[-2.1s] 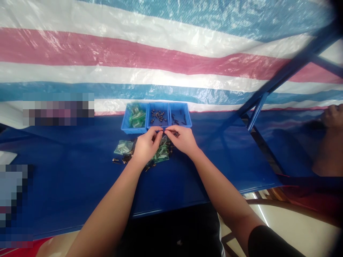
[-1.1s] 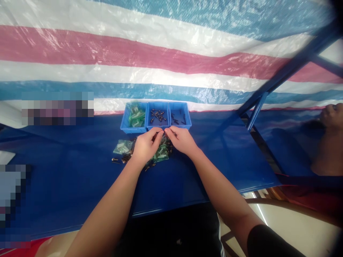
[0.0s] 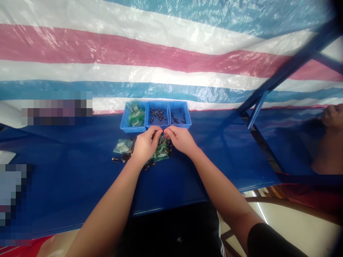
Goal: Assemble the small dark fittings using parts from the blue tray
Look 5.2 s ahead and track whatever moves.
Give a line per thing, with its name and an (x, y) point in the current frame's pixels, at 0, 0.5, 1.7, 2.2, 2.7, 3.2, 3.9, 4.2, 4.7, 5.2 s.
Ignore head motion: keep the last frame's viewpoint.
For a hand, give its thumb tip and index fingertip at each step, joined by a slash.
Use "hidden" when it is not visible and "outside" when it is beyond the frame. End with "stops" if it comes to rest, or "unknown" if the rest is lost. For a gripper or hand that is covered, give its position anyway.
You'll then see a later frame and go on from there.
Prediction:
right hand: (166, 131)/(164, 135) (165, 132)/(163, 130) (167, 131)/(164, 131) (167, 130)/(163, 132) (166, 130)/(163, 131) (165, 132)/(164, 128) (165, 132)/(164, 127) (165, 132)/(164, 128) (165, 133)/(164, 129) (164, 133)/(162, 130)

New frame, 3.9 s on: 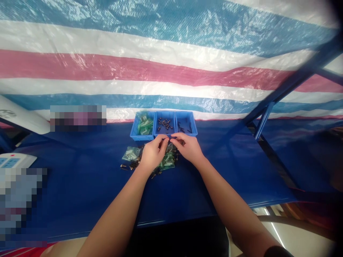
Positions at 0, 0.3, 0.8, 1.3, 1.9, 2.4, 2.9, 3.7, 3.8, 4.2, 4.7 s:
right hand: (173, 141)/(171, 136) (173, 140)/(172, 137) (172, 141)/(171, 137) (171, 141)/(170, 139) (174, 139)/(172, 139) (173, 140)/(171, 137) (174, 138)/(172, 136) (188, 128)/(187, 127) (182, 133)/(180, 132) (176, 146)/(175, 145) (178, 147)/(173, 146)

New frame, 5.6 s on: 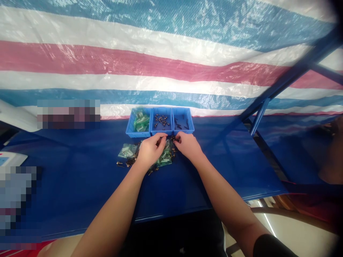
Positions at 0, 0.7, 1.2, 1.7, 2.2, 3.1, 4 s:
right hand: (176, 142)/(176, 140) (176, 143)/(177, 144) (171, 138)/(170, 139) (169, 135)/(167, 138) (168, 137)/(168, 135) stops

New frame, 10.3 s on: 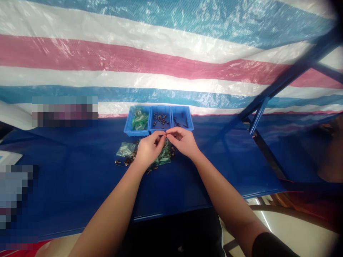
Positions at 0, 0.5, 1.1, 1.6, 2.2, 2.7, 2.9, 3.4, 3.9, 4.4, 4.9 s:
right hand: (168, 136)/(166, 133) (167, 137)/(165, 134) (168, 136)/(165, 133) (168, 136)/(166, 134) (168, 136)/(166, 134) (168, 137)/(166, 133) (168, 137)/(166, 132) (167, 137)/(165, 133) (168, 135)/(167, 129) (175, 140)/(173, 140) (174, 143)/(171, 143)

